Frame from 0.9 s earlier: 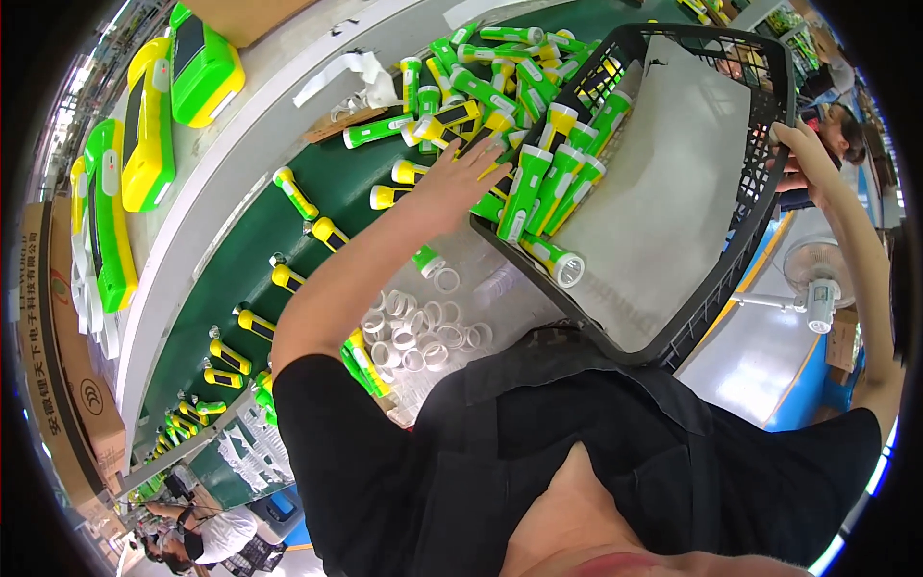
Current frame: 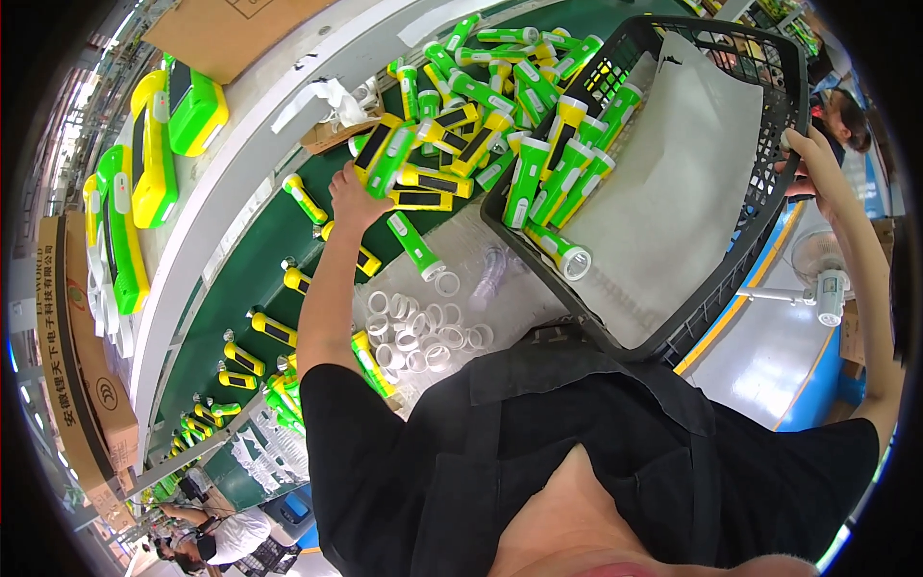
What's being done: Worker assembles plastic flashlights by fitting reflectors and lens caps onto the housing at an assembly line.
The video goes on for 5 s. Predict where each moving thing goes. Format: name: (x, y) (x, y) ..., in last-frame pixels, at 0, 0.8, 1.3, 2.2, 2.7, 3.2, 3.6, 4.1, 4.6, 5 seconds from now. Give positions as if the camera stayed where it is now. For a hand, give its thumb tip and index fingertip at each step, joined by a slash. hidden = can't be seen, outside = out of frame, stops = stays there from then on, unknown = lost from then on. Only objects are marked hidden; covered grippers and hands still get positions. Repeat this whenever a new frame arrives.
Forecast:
black plastic basket: (660, 188) (671, 199) (672, 202) (701, 342) (689, 331) (681, 304) (657, 278) (664, 290) stops
green and yellow flashlight with white cap: hidden hidden hidden (628, 152) (628, 152) (628, 152) (628, 152) (632, 145) (618, 276) (586, 348)
green and yellow flashlight: (525, 183) (376, 161) (402, 185) stops
left hand: (391, 199)/(354, 156) (357, 145)/(332, 145) (510, 198)/(494, 189) (596, 330)/(597, 313) (595, 337)/(594, 323) (608, 303)/(589, 277) (638, 317)/(648, 299) (627, 165)/(607, 136) (624, 258)/(606, 260) (583, 316)/(584, 290)
right hand: (784, 127)/(780, 129) (800, 147)/(793, 146) (801, 155)/(795, 154) (780, 396)/(783, 387) (751, 360)/(755, 353) (733, 309)/(735, 303) (688, 305)/(696, 303) (679, 325)/(693, 323) (622, 296)/(645, 267) (589, 346)/(576, 322)

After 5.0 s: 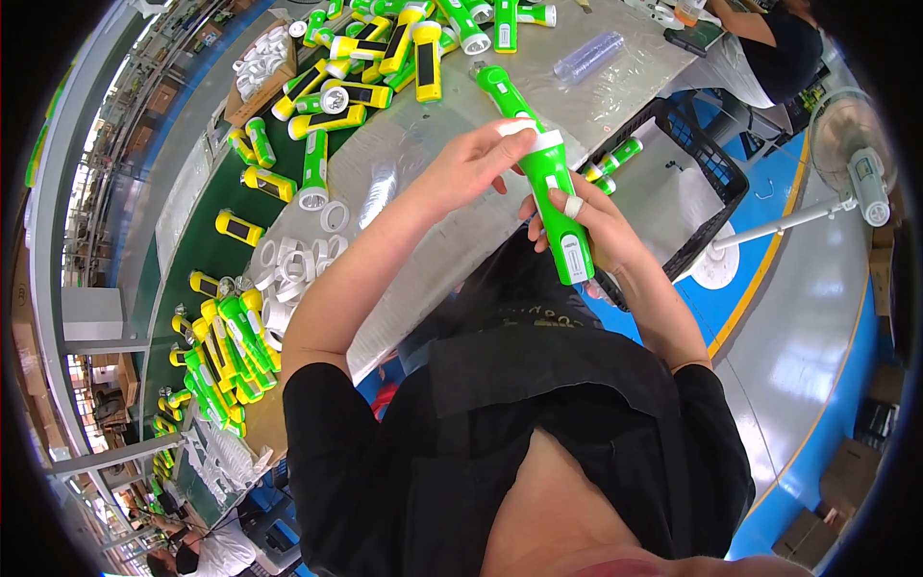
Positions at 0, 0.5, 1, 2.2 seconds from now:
green and yellow flashlight with white cap: (558, 206) (534, 243) (611, 214) hidden
yellow flashlight with black solar panel: (428, 61) (428, 61) (428, 61) (451, 77)
left hand: (527, 132)/(531, 129) (517, 202)/(515, 167) (426, 117)/(411, 81) (449, 62)/(406, 30)
right hand: (557, 186)/(532, 172) (527, 227)/(512, 208) (615, 196)/(602, 192) (467, 23)/outside

